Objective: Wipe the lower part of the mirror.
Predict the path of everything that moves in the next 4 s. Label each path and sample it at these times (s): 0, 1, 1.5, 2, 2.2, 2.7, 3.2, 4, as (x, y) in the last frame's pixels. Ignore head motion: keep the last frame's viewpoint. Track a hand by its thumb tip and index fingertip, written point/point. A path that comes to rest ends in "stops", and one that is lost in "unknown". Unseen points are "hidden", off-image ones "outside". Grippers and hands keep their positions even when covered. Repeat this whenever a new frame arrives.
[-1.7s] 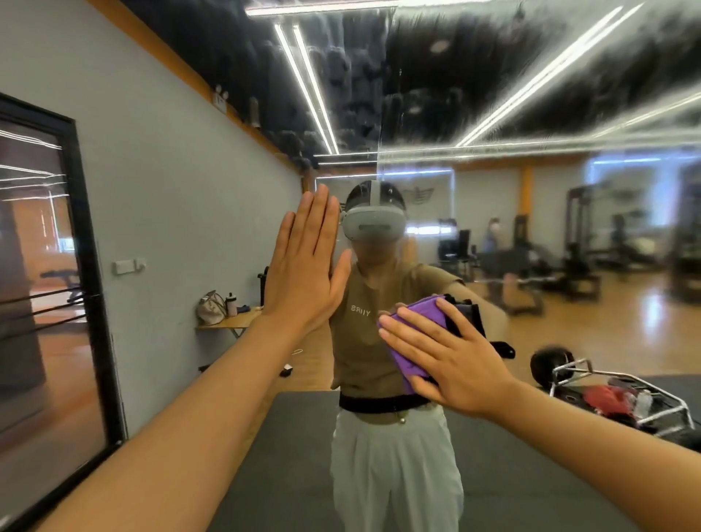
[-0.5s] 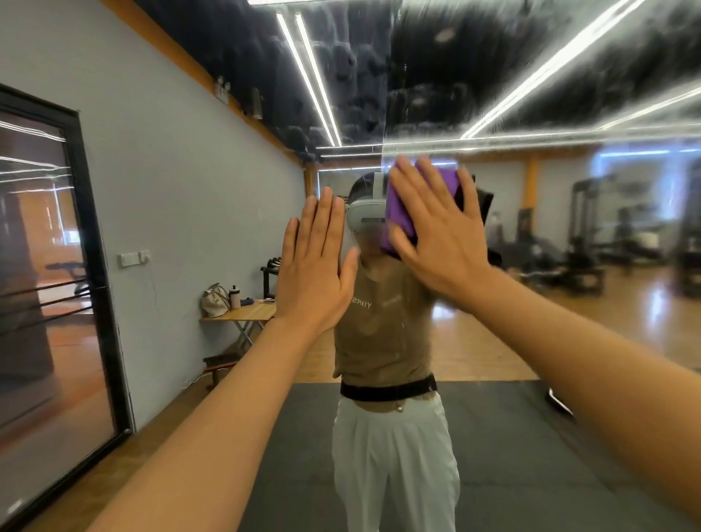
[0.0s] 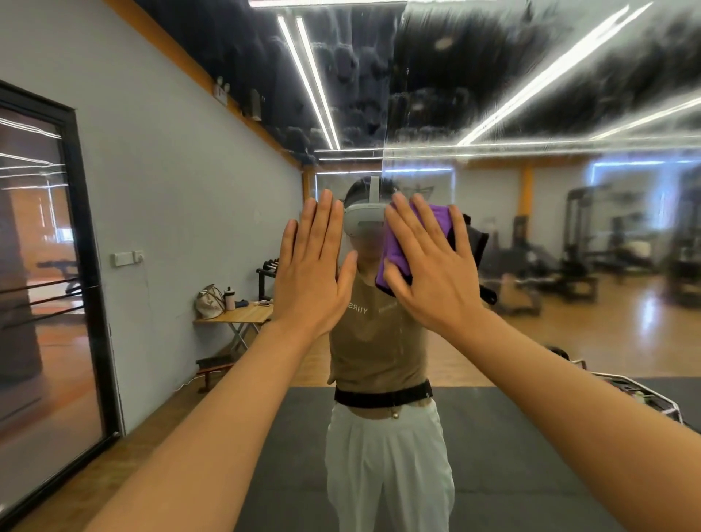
purple and black cleaning cloth: (422, 250) (429, 167) (413, 350) (433, 251) (455, 206) (432, 394) (437, 287) (408, 303)
right hand: (387, 252)/(395, 202) (388, 174)/(401, 121) (390, 370)/(375, 325) (409, 270)/(391, 226) (419, 211)/(426, 162) (422, 416)/(388, 386) (408, 292)/(425, 246) (375, 299)/(410, 259)

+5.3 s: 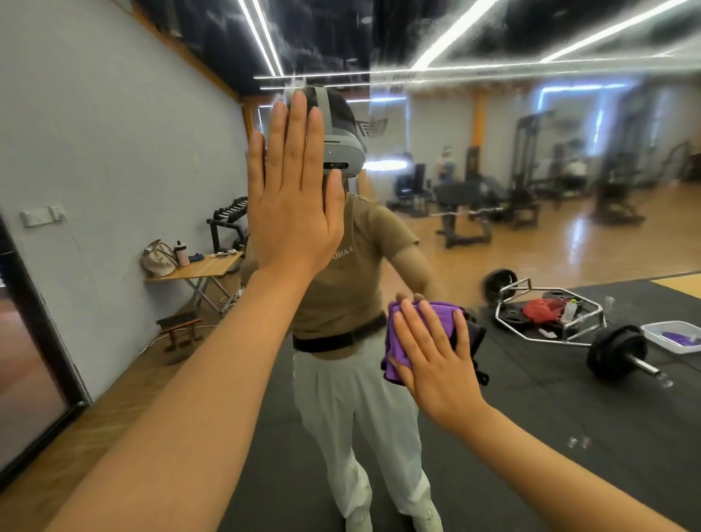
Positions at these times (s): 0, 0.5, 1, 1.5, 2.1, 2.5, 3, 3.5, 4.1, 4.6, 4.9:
purple and black cleaning cloth: (425, 342) (429, 259) (434, 223) (434, 169) (434, 288) (440, 230) (480, 252) (523, 324) (520, 212) (486, 365) (573, 174)
left hand: (326, 163)/(301, 103) (326, 163)/(300, 104) (327, 164)/(301, 105) (328, 164)/(302, 105) (360, 204)/(334, 149) (372, 205)/(330, 152) (415, 217)/(332, 158) (412, 221)/(394, 177) (435, 230)/(411, 184) stops
right hand: (395, 349)/(397, 305) (400, 264)/(418, 211) (404, 229)/(428, 174) (401, 167)/(421, 109) (413, 305)/(395, 261) (411, 247)/(408, 193) (454, 274)/(439, 229) (490, 341)/(492, 297) (484, 217)/(497, 161) (480, 383)/(455, 355) (541, 181)/(547, 124)

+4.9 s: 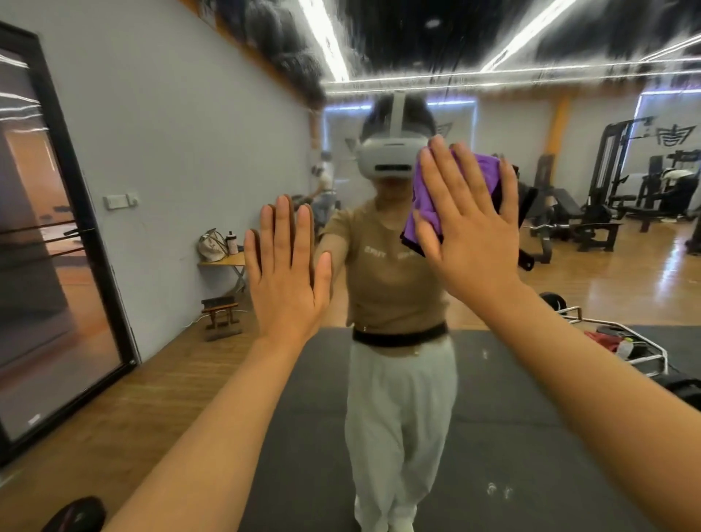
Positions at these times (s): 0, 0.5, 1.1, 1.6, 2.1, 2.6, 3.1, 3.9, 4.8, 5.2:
purple and black cleaning cloth: (458, 203) (446, 396) (484, 268) (506, 339) (509, 305) (516, 236) (509, 367) (542, 206) (578, 175) (527, 375)
left hand: (320, 246)/(294, 202) (354, 255)/(295, 205) (354, 262)/(336, 221) (359, 270)/(335, 231) (357, 272)/(332, 229) (356, 272)/(331, 230) (359, 271)/(332, 228) (376, 258)/(333, 226) (401, 259)/(369, 216) (420, 259)/(384, 216)
right hand: (423, 207)/(431, 150) (422, 406)/(408, 367) (450, 273)/(469, 222) (469, 351)/(466, 303) (472, 322)/(483, 267) (479, 257)/(473, 200) (480, 380)/(470, 334) (493, 226)/(513, 157) (536, 198)/(543, 127) (518, 398)/(490, 360)

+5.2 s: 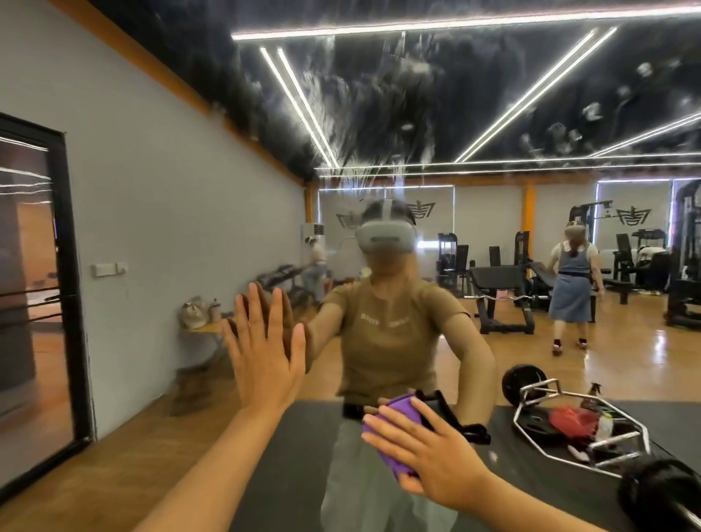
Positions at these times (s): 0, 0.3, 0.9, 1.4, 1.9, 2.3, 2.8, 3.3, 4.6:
purple and black cleaning cloth: (403, 434) (393, 341) (416, 388) (463, 237) (453, 419) (451, 348) (442, 352) (448, 379) (462, 322)
left hand: (294, 326)/(269, 291) (304, 328)/(269, 292) (318, 321)/(269, 293) (333, 325)/(271, 290) (334, 325)/(272, 290) (333, 326)/(272, 290) (334, 326)/(275, 290) (331, 328)/(273, 289) (325, 332)/(273, 291)
right hand: (399, 459)/(367, 418) (387, 367)/(360, 326) (407, 417)/(382, 374) (435, 257)/(428, 206) (442, 441)/(420, 395) (432, 374)/(415, 324) (417, 372)/(408, 325) (440, 405)/(412, 363) (425, 325)/(436, 280)

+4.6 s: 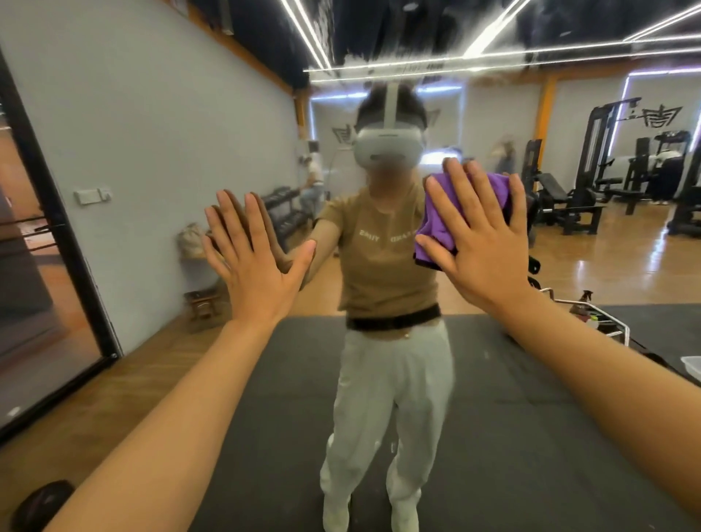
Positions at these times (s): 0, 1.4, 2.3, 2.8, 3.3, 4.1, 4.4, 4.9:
purple and black cleaning cloth: (464, 219) (395, 375) (357, 373) (358, 254) (336, 363) (283, 344) (266, 314) (260, 365)
left hand: (309, 239)/(243, 193) (306, 243)/(245, 198) (254, 271)/(241, 225) (254, 270)/(242, 226) (213, 289)/(195, 246) (191, 295)/(170, 252) (175, 295)/(159, 254) (159, 296)/(145, 256)
right hand: (421, 225)/(436, 170) (390, 396)/(360, 365) (355, 395)/(324, 359) (334, 272)/(320, 224) (334, 384)/(302, 351) (280, 370)/(247, 332) (265, 343)/(228, 306) (259, 391)/(222, 354)

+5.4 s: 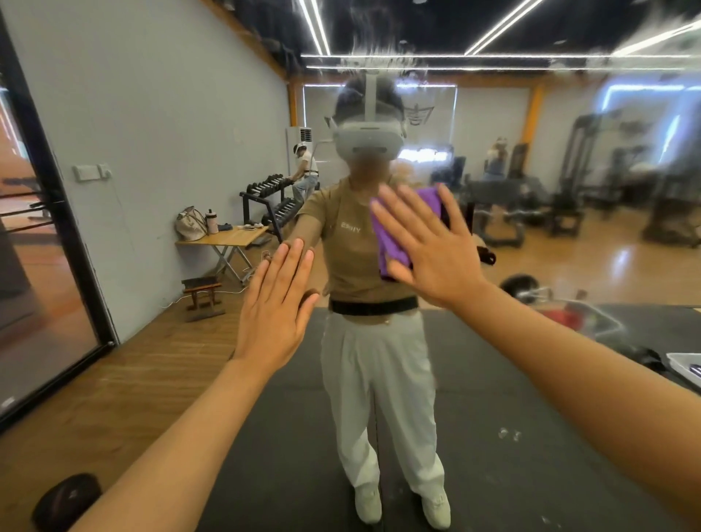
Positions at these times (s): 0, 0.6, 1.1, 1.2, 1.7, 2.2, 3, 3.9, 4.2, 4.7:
purple and black cleaning cloth: (411, 230) (380, 377) (387, 197) (369, 245) (356, 340) (352, 337) (349, 348) (340, 365) (323, 310) (325, 348)
left hand: (311, 289)/(300, 246) (297, 291)/(294, 248) (291, 291)/(285, 247) (290, 288)/(285, 248) (287, 286)/(284, 246) (301, 333)/(288, 297) (298, 360)/(292, 324) (293, 365)/(287, 326) (291, 361)/(282, 331) (282, 364)/(270, 335)
right hand: (381, 251)/(376, 197) (383, 400)/(345, 374) (348, 212)/(354, 158) (338, 267)/(334, 215) (352, 366)/(323, 328) (328, 353)/(322, 313) (322, 363)/(320, 322) (317, 378)/(310, 343) (300, 328)/(289, 276) (304, 363)/(289, 321)

